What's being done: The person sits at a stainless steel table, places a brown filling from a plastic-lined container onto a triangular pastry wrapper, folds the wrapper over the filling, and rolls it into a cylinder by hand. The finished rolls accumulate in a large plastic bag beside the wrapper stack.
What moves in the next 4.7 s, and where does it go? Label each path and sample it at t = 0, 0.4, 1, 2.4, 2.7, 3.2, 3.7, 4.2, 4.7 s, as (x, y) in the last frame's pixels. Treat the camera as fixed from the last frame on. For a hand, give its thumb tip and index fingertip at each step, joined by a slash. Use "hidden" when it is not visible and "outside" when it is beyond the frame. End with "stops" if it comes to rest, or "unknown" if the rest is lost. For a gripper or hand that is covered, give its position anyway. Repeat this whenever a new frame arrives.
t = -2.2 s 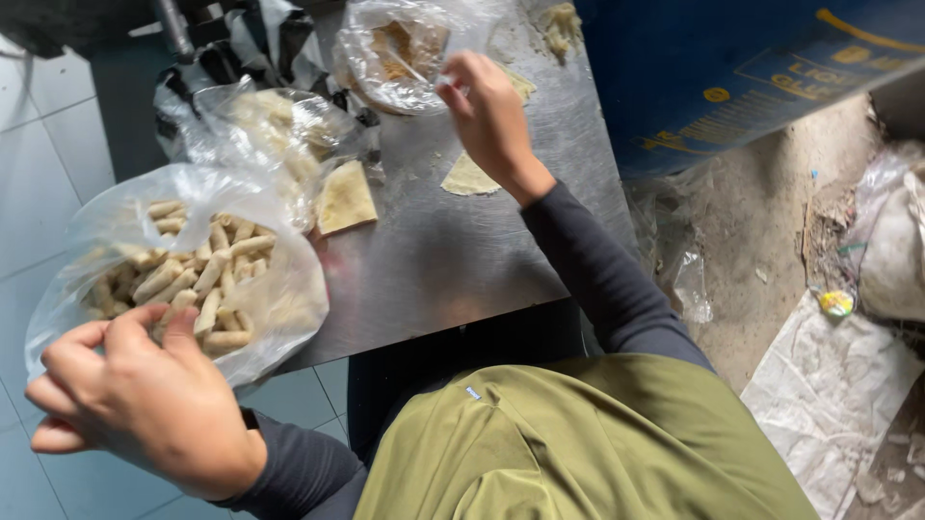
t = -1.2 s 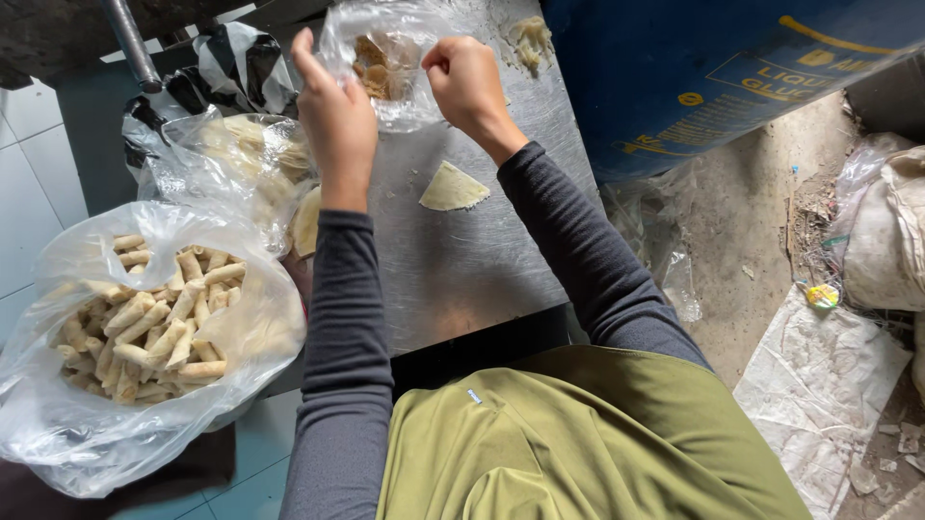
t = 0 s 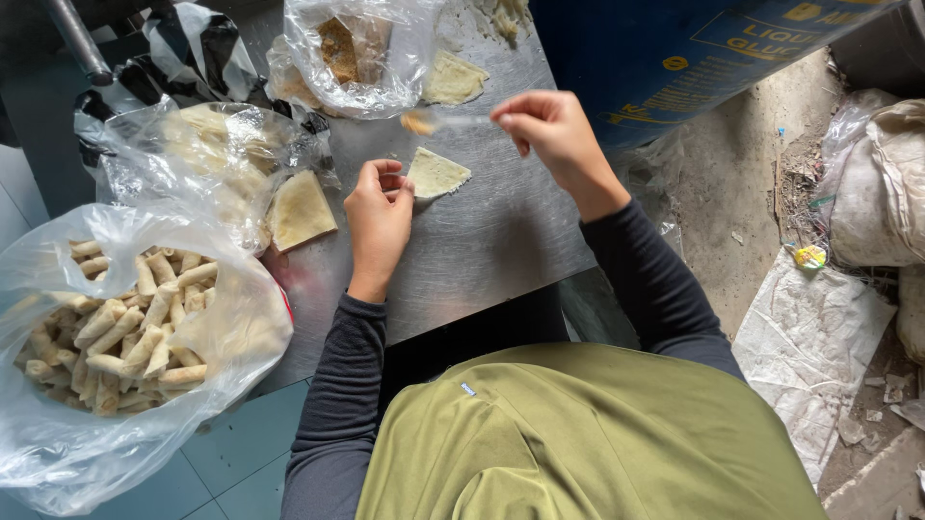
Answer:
small clear plastic spoon: (451, 120) (460, 169) (488, 138) hidden hidden hidden hidden hidden hidden
triangular pastry wrapper: (435, 175) (436, 174) (440, 174) (427, 167) (428, 166) (426, 164) (427, 156) stops
left hand: (410, 179)/(399, 167) (409, 177)/(396, 163) (416, 172)/(406, 167) (431, 195)/(425, 188) (427, 179)/(422, 178) (414, 168)/(414, 163) (426, 167)/(413, 166) (426, 158)/(414, 160) (425, 160)/(418, 159)
right hand: (504, 119)/(493, 118) (505, 169)/(497, 163) (538, 161)/(532, 151) (435, 193)/(432, 178) (438, 198)/(431, 182) (436, 162)/(439, 156) (437, 161)/(446, 159) (435, 151)/(443, 147) (435, 157)/(439, 151)

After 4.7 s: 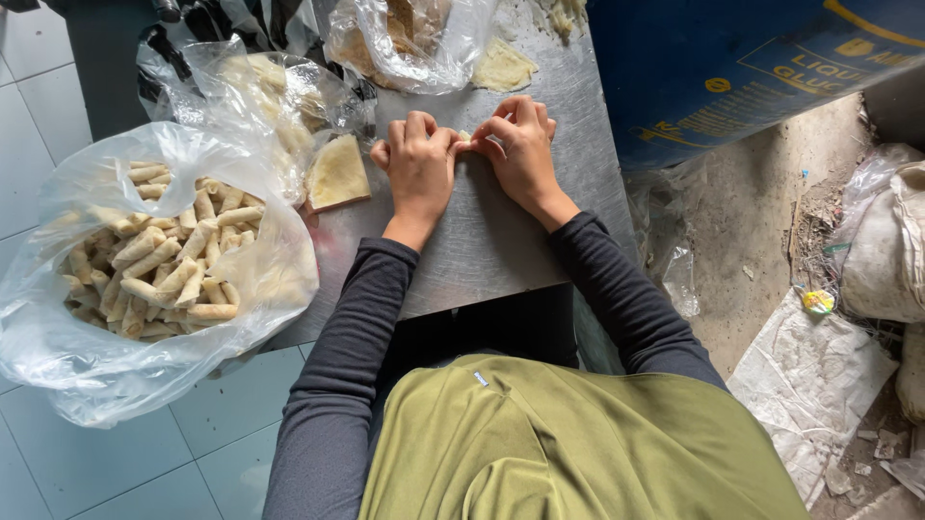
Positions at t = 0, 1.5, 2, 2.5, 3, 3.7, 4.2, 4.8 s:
small clear plastic spoon: hidden hidden hidden hidden hidden (417, 35) (444, 44) (472, 163)
small ragged pastry wrapper: (503, 66) hidden (446, 150) (503, 121) (482, 121) stops
left hand: (463, 145)/(457, 143) (156, 268)/(129, 257) (437, 165)/(427, 153) (429, 169)/(423, 156) (430, 165)/(425, 162) (428, 168)/(424, 159) stops
right hand: (472, 144)/(478, 139) (494, 59)/(493, 60) (456, 150)/(459, 147) (522, 92)/(517, 94) (439, 49)/(452, 44) (434, 33)/(428, 25) (478, 58)/(472, 51) (506, 165)/(499, 159)

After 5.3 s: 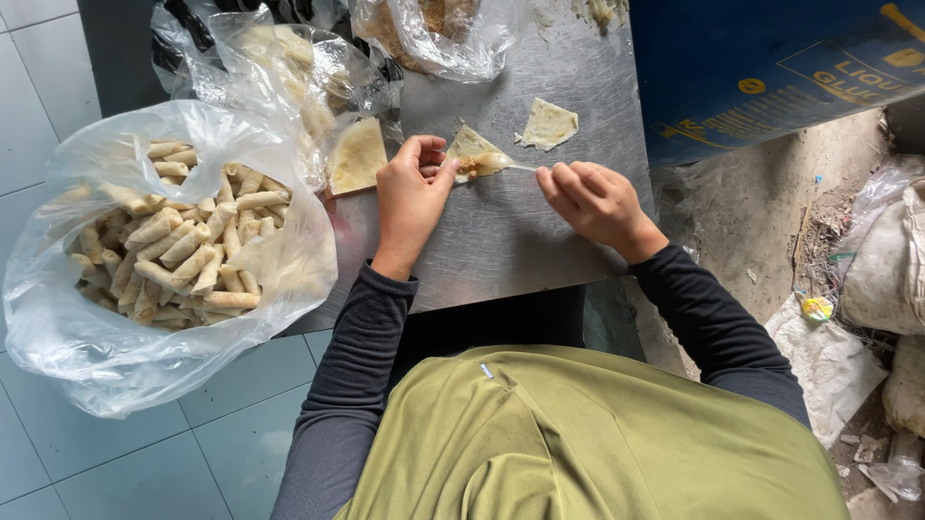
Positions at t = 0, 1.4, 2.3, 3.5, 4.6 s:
triangular pastry wrapper: (474, 155) (477, 153) (469, 146) stops
left hand: (455, 161)/(442, 143) (467, 164)/(460, 157) (466, 162)/(462, 159) (467, 139)/(455, 139) (462, 146)/(457, 148)
right hand: (552, 178)/(539, 167) (500, 160)/(508, 153) (478, 174)/(473, 162) (464, 149)/(488, 136) (479, 140)/(484, 135)

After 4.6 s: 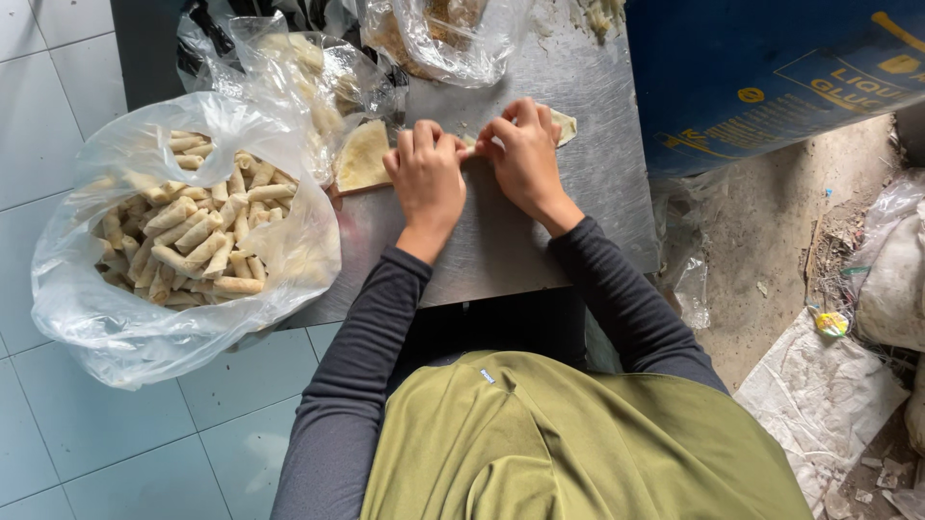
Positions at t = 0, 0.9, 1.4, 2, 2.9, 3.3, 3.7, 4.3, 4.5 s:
small clear plastic spoon: hidden hidden (455, 26) outside (505, 91) (496, 148) (513, 158) hidden hidden
triangular pastry wrapper: (470, 147) (474, 115) hidden hidden hidden hidden hidden hidden hidden
small ragged pastry wrapper: (564, 127) (537, 116) (484, 140) (484, 140) (471, 148) stops
left hand: (463, 150)/(458, 151) (470, 113)/(461, 108) (209, 242)/(174, 236) (470, 166)/(446, 157) (451, 150)/(440, 141) (447, 148)/(441, 140) (441, 147)/(442, 138) (463, 152)/(455, 133) (464, 148)/(459, 138)
right hand: (480, 144)/(485, 140) (536, 125)/(536, 126) (479, 36)/(488, 24) outside (546, 99)/(541, 93) (529, 154)/(525, 147) (554, 171)/(542, 159) (499, 68)/(512, 57) (503, 155)/(511, 140)

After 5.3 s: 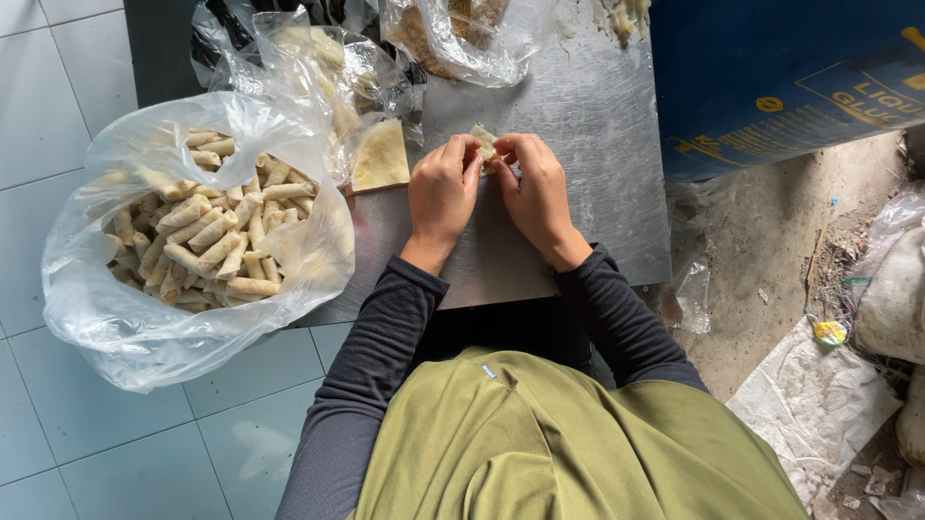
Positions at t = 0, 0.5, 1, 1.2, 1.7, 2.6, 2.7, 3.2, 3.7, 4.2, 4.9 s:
small ragged pastry wrapper: (486, 149) (484, 150) (483, 146) (481, 143) (480, 141) (481, 130) (482, 132) (479, 126) (479, 111) hidden hidden
left hand: (482, 156)/(474, 146) (480, 159)/(474, 149) (474, 160)/(476, 160) (481, 161)/(476, 155) (477, 155)/(476, 151) (480, 133)/(468, 133) (478, 130)/(469, 129) (469, 116)/(459, 114) (481, 117)/(469, 102) (254, 246)/(236, 259) (358, 247)/(325, 230)
right hand: (497, 163)/(500, 145) (498, 166)/(495, 150) (491, 176)/(488, 157) (494, 150)/(492, 148) (494, 157)/(499, 150) (484, 136)/(499, 126) (486, 131)/(497, 120) (487, 114)/(491, 106) (516, 125)/(492, 85) (504, 108)/(487, 93) (382, 194)/(358, 145)

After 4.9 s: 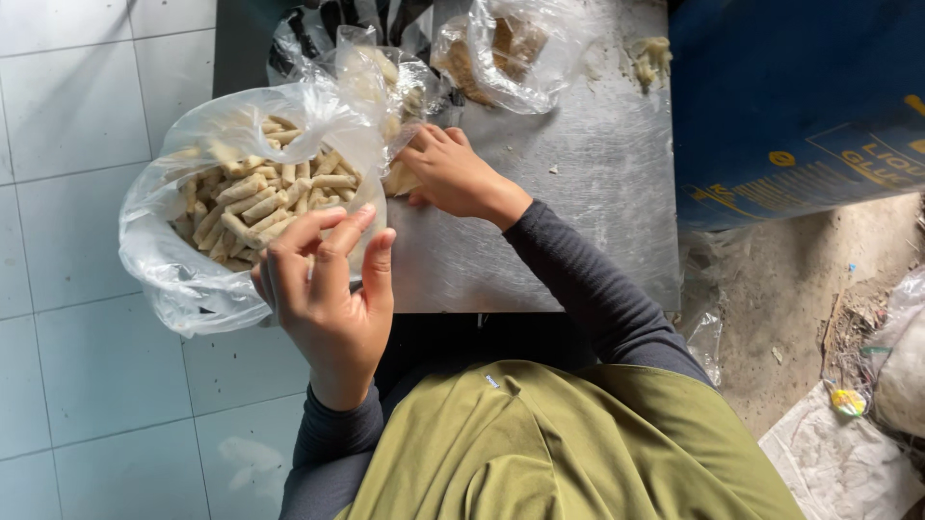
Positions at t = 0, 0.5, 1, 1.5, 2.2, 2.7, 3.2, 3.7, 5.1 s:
small bunch of pastry wrappers: (403, 173) (412, 172) (478, 189) (705, 92) (536, 134) (532, 137) (537, 144) (504, 107) (528, 139)
thin pale pastry wrapper: hidden hidden hidden hidden hidden hidden (661, 75) (577, 96) (584, 101)
left hand: (391, 232)/(365, 212) (422, 256)/(406, 240) (508, 189)/(497, 165) (552, 137)/(541, 105) (522, 125)/(533, 123) (536, 143)/(542, 132) (529, 145)/(535, 135) (496, 107)/(493, 85) (530, 167)/(542, 128)
right hand: (411, 203)/(395, 157) (436, 184)/(414, 166) (480, 188)/(478, 175) (704, 96)/(722, 84) (569, 109)/(572, 107) (545, 150)/(551, 128) (657, 72)/(655, 67) (581, 108)/(577, 110) (536, 163)/(540, 154)

